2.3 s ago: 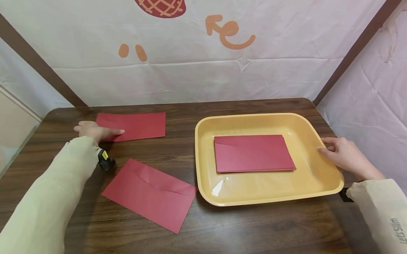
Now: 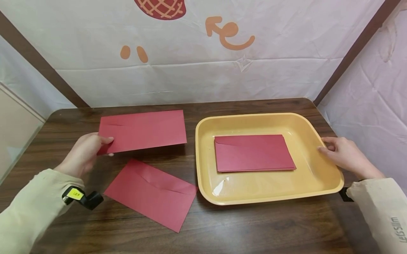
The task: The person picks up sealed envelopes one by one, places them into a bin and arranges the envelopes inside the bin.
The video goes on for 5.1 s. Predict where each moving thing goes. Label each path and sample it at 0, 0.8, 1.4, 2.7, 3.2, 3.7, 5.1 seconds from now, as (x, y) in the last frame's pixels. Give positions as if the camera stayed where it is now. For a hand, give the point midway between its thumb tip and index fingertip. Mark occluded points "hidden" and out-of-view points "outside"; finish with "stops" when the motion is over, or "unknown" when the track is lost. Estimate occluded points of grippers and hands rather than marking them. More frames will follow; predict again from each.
red envelope: (142, 131) (165, 134) (193, 135) (248, 146) (253, 150) stops
left hand: (109, 137) (127, 139) (151, 140) (211, 140) (216, 139) (215, 148) (190, 129)

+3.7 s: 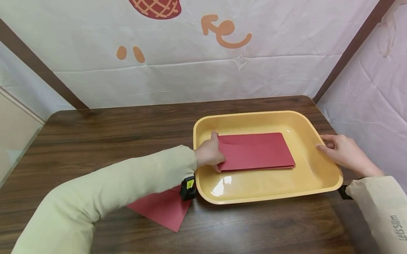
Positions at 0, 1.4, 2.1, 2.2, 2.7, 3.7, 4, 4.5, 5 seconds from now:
red envelope: (155, 200) (155, 200) (155, 200) (155, 200) (144, 194) (148, 185) (149, 181) (153, 175) (151, 175)
left hand: (213, 147) (187, 129) (148, 158) (144, 161) (137, 182) (137, 181) (138, 180) (137, 177) (133, 175)

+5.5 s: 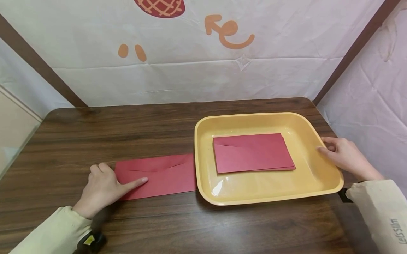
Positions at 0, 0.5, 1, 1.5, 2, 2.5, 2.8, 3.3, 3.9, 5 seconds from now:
red envelope: (156, 176) (154, 178) (153, 177) (152, 176) (141, 168) (134, 153) (142, 147) (169, 141) (204, 146) (252, 148)
left hand: (120, 181) (120, 181) (122, 180) (111, 171) (98, 161) (89, 149) (98, 142) (126, 135) (161, 140) (214, 136)

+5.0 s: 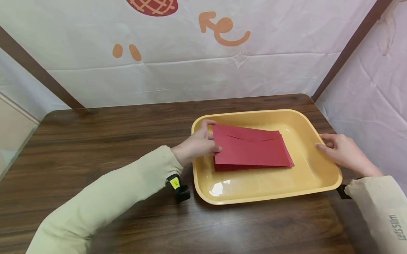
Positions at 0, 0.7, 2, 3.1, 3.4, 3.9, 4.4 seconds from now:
left hand: (210, 136) (210, 143) (208, 144) (182, 138) (168, 140) (151, 145) unknown

